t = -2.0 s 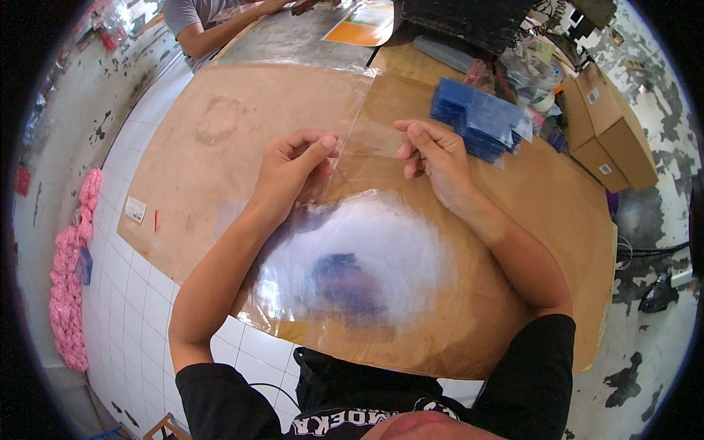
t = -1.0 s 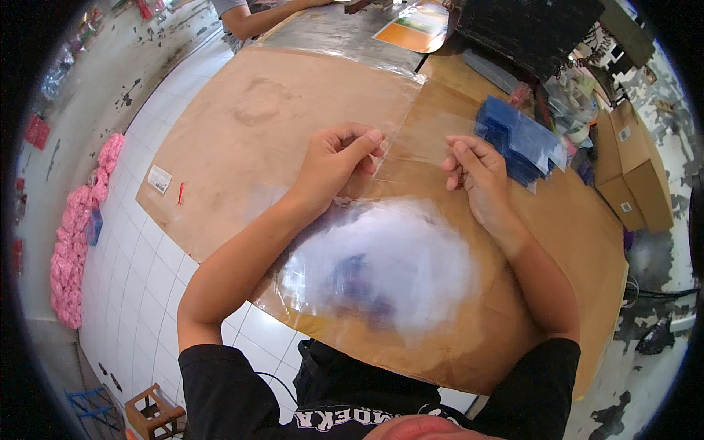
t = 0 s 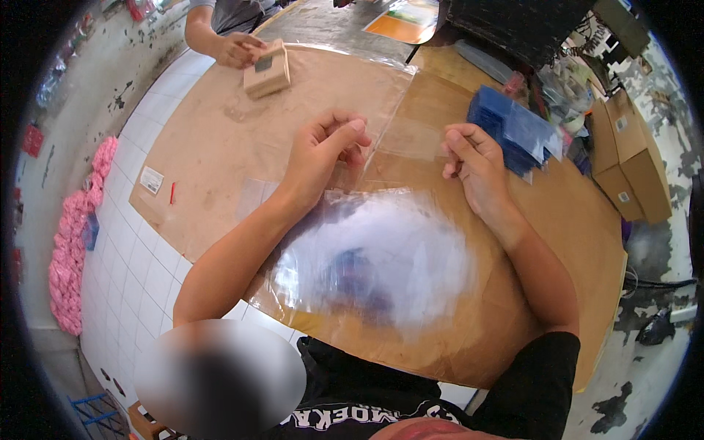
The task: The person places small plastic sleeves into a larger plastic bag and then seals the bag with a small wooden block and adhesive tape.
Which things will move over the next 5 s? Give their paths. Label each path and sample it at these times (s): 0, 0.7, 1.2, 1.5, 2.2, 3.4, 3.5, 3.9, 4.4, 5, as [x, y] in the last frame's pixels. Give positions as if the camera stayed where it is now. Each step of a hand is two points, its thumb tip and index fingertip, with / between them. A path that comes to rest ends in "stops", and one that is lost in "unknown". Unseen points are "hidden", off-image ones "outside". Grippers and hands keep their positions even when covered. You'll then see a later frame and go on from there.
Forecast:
clear plastic sleeve: [406, 135] [343, 126] [277, 105] [278, 98] stops
left hand: [357, 121]/[363, 128] [281, 119]/[289, 135] [232, 110]/[233, 124] [233, 99]/[237, 113] [227, 101]/[233, 115] [226, 103]/[232, 112] [226, 102]/[231, 113] [225, 104]/[231, 113] [224, 104]/[231, 112] [220, 102]/[225, 109]
right hand: [454, 132]/[447, 134] [403, 103]/[397, 122] [309, 87]/[317, 95] [308, 80]/[314, 88] [310, 76]/[315, 87] [313, 77]/[316, 85] [313, 76]/[316, 85] [314, 77]/[317, 85] [314, 77]/[317, 85] [316, 55]/[333, 72]

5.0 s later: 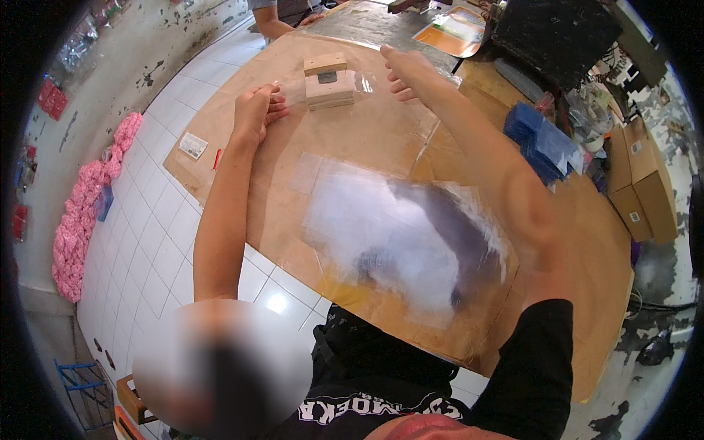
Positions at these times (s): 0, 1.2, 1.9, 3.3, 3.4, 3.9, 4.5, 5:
clear plastic sleeve: hidden hidden [449, 197] [454, 193] [454, 193] [448, 185] [464, 180] [461, 187]
left hand: [276, 81]/[279, 90] [443, 206]/[454, 177] [440, 209]/[448, 184] [449, 174]/[443, 175] [448, 175]/[441, 175] [437, 134]/[440, 168] [443, 165]/[439, 167] [436, 171]/[445, 160]
right hand: [378, 53]/[389, 71] [465, 234]/[462, 201] [467, 222]/[466, 188] [475, 194]/[476, 190] [475, 196]/[476, 191] [477, 196]/[480, 192] [497, 170]/[496, 173] [484, 187]/[481, 183]

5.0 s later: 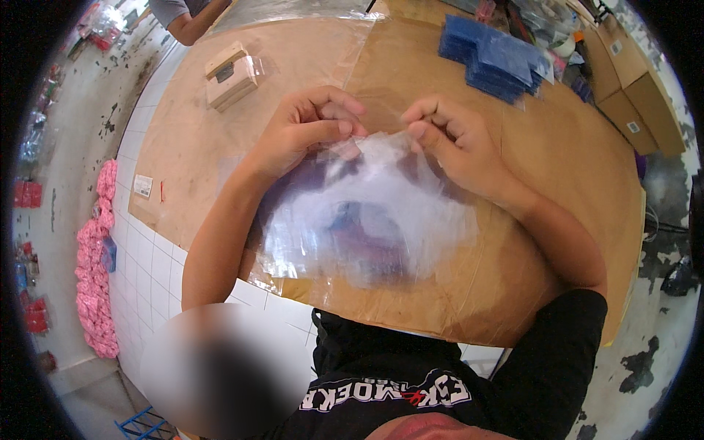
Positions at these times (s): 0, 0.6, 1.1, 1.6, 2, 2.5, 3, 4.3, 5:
clear plastic sleeve: [384, 137] [379, 137] [372, 105] [379, 102] [382, 118] [369, 125] [353, 105] [378, 84] [245, 97]
left hand: [348, 129]/[358, 111] [346, 114]/[371, 116] [319, 78]/[325, 78] [333, 83]/[342, 82] [347, 102]/[350, 96] [346, 93]/[351, 87] [305, 78]/[316, 77] [314, 72]/[320, 74] [199, 99]/[206, 117]
right hand: [412, 129]/[409, 125] [414, 122]/[408, 122] [424, 107]/[416, 105] [426, 103]/[413, 104] [412, 113]/[400, 106] [385, 132]/[382, 138] [398, 128]/[398, 135] [441, 71]/[434, 76] [289, 55]/[295, 65]

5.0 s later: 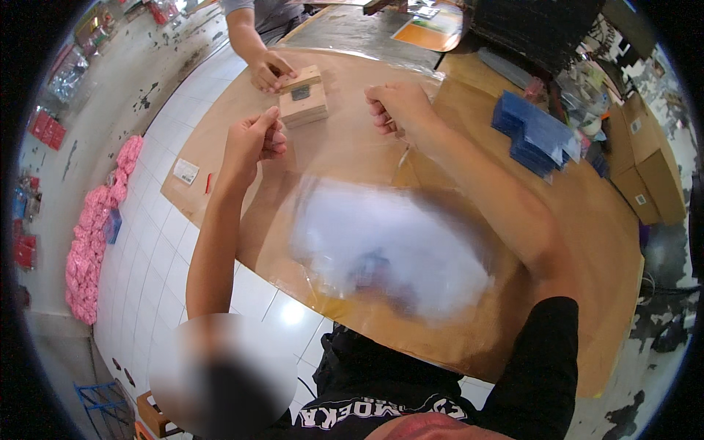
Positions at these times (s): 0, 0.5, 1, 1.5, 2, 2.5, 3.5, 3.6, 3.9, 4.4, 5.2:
clear plastic sleeve: [324, 121] [308, 105] [306, 102] [306, 102] [306, 102] [305, 101] [314, 100] stops
left hand: [276, 107]/[277, 127] [269, 105]/[272, 116] [264, 100]/[268, 116] [262, 106]/[266, 115] [262, 106]/[266, 114] [258, 102]/[263, 114] [341, 120]/[340, 122] [365, 131]/[362, 131] [442, 173]/[439, 169] [422, 185]/[422, 181] [426, 185]/[423, 190]
right hand: [370, 94]/[373, 105] [346, 85]/[353, 93] [346, 77]/[350, 90] [348, 83]/[352, 90] [348, 84]/[353, 91] [351, 80]/[353, 89] [434, 248]/[426, 201] [437, 252]/[430, 202] [443, 245]/[434, 193] [444, 237]/[444, 198] [452, 211]/[455, 204]

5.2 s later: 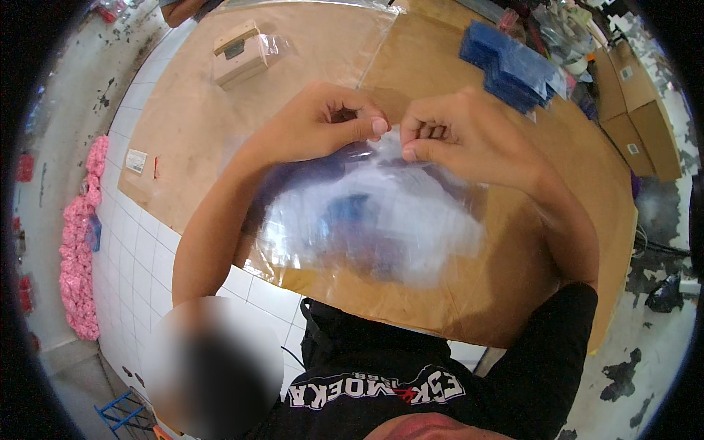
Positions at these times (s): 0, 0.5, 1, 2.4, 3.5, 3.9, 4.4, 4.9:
clear plastic sleeve: [387, 148] [392, 152] [405, 156] [413, 95] [425, 104] [421, 101] [404, 110] [406, 75]
left hand: [380, 125]/[379, 132] [376, 148]/[396, 111] [373, 140]/[393, 122] [361, 78]/[383, 101] [371, 90]/[376, 100] [361, 79]/[367, 96] [382, 94]/[381, 103] [354, 75]/[357, 82]
right hand: [415, 154]/[418, 145] [417, 162]/[421, 152] [425, 156]/[428, 148] [459, 57]/[459, 67] [447, 78]/[445, 85] [447, 75]/[447, 85] [427, 93]/[425, 100] [458, 45]/[446, 60]

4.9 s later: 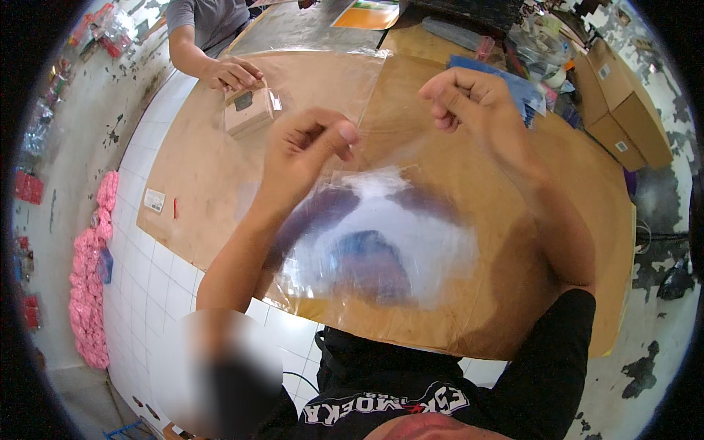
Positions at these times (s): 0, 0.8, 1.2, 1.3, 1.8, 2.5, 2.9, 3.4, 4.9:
clear plastic sleeve: [391, 123] [364, 122] [347, 102] [352, 101] [364, 95] [374, 109] [375, 106] [372, 109] [359, 128]
left hand: [347, 128]/[350, 133] [312, 104]/[323, 103] [283, 92]/[297, 91] [283, 93]/[299, 92] [310, 101]/[325, 96] [321, 110]/[327, 117] [318, 104]/[321, 108] [313, 103]/[316, 111] [306, 127]/[307, 136]
right hand: [432, 89]/[424, 103] [389, 132]/[376, 134] [408, 107]/[395, 122] [412, 102]/[396, 124] [428, 85]/[415, 92] [426, 95]/[419, 101] [431, 94]/[423, 99] [430, 93]/[424, 99] [412, 104]/[409, 115]

